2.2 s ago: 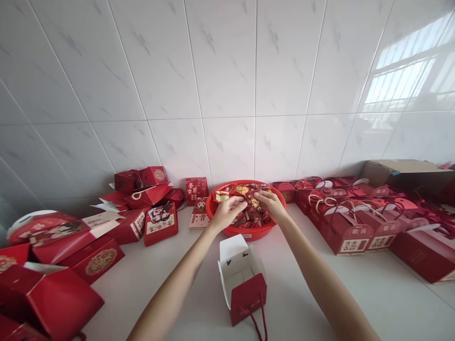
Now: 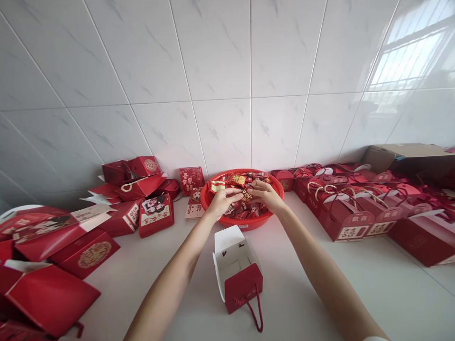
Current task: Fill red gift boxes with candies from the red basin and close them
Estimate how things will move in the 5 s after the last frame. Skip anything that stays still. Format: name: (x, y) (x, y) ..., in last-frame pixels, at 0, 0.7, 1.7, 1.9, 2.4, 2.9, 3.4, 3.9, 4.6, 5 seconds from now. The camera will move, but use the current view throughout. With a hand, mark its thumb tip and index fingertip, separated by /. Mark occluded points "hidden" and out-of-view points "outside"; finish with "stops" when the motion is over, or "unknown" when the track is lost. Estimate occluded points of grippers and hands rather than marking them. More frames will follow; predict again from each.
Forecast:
left hand: (247, 195)/(245, 192) (247, 195)/(246, 193) (247, 194)/(245, 193) (243, 190)/(242, 189) (236, 200)/(236, 194) (246, 197)/(235, 202) (243, 186)/(239, 194) (244, 186)/(243, 197) (238, 213)/(247, 207) (243, 192)/(239, 196)
right hand: (246, 190)/(252, 190) (247, 190)/(253, 190) (247, 190)/(252, 190) (248, 187)/(254, 187) (256, 177)/(258, 181) (256, 176)/(258, 181) (250, 180)/(252, 183) (250, 181)/(252, 183) (256, 177)/(257, 179) (257, 177)/(258, 178)

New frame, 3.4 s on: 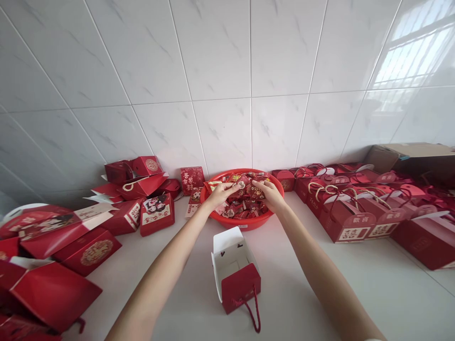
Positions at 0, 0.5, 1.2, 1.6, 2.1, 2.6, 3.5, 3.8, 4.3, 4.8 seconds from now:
left hand: (243, 186)/(238, 194) (244, 186)/(243, 196) (238, 213)/(247, 207) (243, 191)/(239, 196) (237, 190)/(238, 190) (238, 222)/(247, 218) (247, 222)/(244, 220) (250, 222)/(246, 222) (256, 205)/(248, 206) (254, 193)/(242, 202)
right hand: (250, 180)/(252, 183) (250, 181)/(252, 183) (256, 177)/(257, 179) (257, 177)/(257, 178) (258, 177)/(259, 179) (258, 178)/(258, 179) (257, 177)/(259, 179) (260, 177)/(261, 178) (264, 175)/(265, 177) (263, 175)/(265, 178)

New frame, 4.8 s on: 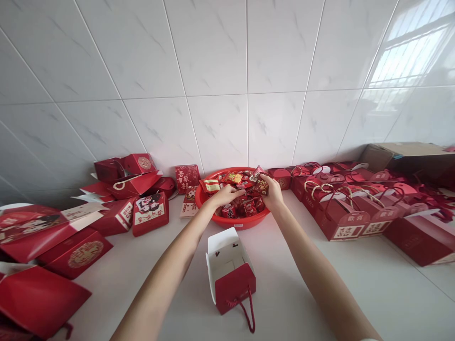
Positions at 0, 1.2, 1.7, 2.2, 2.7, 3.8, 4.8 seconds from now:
left hand: (250, 192)/(238, 201) (240, 178)/(237, 172) (241, 178)/(240, 175) (242, 179)/(242, 177) (248, 186)/(243, 176) (243, 221)/(245, 222) (250, 186)/(248, 180)
right hand: (259, 174)/(261, 176) (253, 177)/(254, 178) (250, 178)/(251, 179) (249, 179)/(250, 179) (249, 178)/(250, 179) (269, 174)/(271, 175) (268, 173)/(269, 174)

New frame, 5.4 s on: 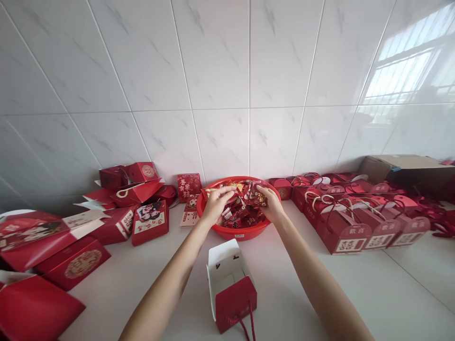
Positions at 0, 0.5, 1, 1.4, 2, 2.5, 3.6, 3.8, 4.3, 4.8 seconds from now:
small red gift box with cord handles: (232, 286) (232, 286) (234, 289) (235, 283) (238, 275) stops
handful of red wrapped candies: (255, 197) (243, 213) (239, 219) (232, 231) (232, 246) (230, 254) (234, 263) (233, 267) stops
left hand: (237, 192)/(237, 189) (224, 233)/(228, 224) (220, 269)/(224, 269) unknown
right hand: (255, 186)/(255, 188) (241, 202)/(237, 200) (236, 213)/(233, 213) (229, 225)/(228, 224) (230, 239)/(230, 238) (230, 252)/(225, 256) (229, 244)/(226, 248) (234, 250)/(229, 256) (237, 252)/(238, 265) (246, 260)/(239, 270)

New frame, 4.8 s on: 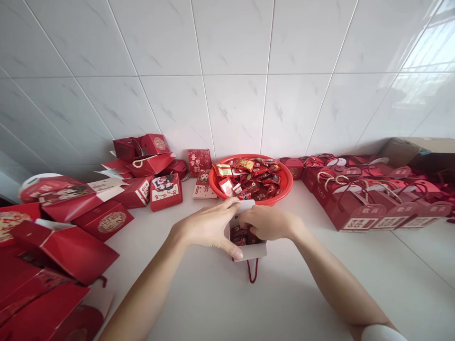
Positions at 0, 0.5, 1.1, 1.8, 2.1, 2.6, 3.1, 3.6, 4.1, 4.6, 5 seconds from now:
left hand: (244, 260)/(245, 207) (245, 262)/(248, 208) (245, 262)/(249, 207) (243, 262)/(250, 208) (244, 261)/(249, 209) (243, 262)/(247, 209) (243, 260)/(245, 207) (240, 231)/(243, 229) (240, 235)/(246, 221) (238, 239)/(250, 229) (237, 238)/(247, 230)
right hand: (255, 228)/(249, 236) (256, 228)/(251, 236) (257, 228)/(253, 237) (253, 221)/(244, 227) (254, 227)/(245, 236) (255, 227)/(245, 233) (262, 219)/(257, 219) (268, 221)/(265, 221) (262, 227)/(253, 229) (263, 232)/(252, 234) (259, 229)/(250, 232)

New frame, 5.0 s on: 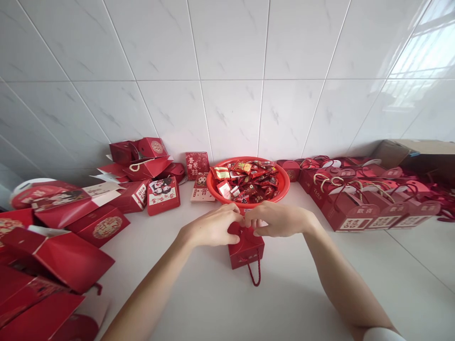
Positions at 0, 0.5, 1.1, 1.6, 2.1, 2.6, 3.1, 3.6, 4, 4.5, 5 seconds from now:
small red gift box with cord handles: (246, 245) (242, 249) (241, 246) (241, 247) (241, 248) (243, 246) (244, 246) (243, 245) (243, 245) (244, 245) (254, 237)
left hand: (236, 240)/(246, 232) (239, 244)/(236, 231) (240, 230)/(235, 236) (240, 236)/(235, 237) (239, 236)/(236, 238) (238, 232)/(238, 235) (238, 234)/(237, 237) (236, 234)/(239, 237) (238, 235)/(236, 237) (240, 233)/(237, 237) (250, 226)/(248, 233)
right hand: (257, 231)/(248, 234) (248, 231)/(247, 236) (247, 230)/(247, 234) (249, 233)/(247, 235) (250, 234)/(248, 236) (251, 230)/(250, 233) (250, 231)/(251, 233) (249, 234)/(248, 233) (250, 233)/(250, 234) (250, 228)/(250, 231) (259, 217)/(258, 217)

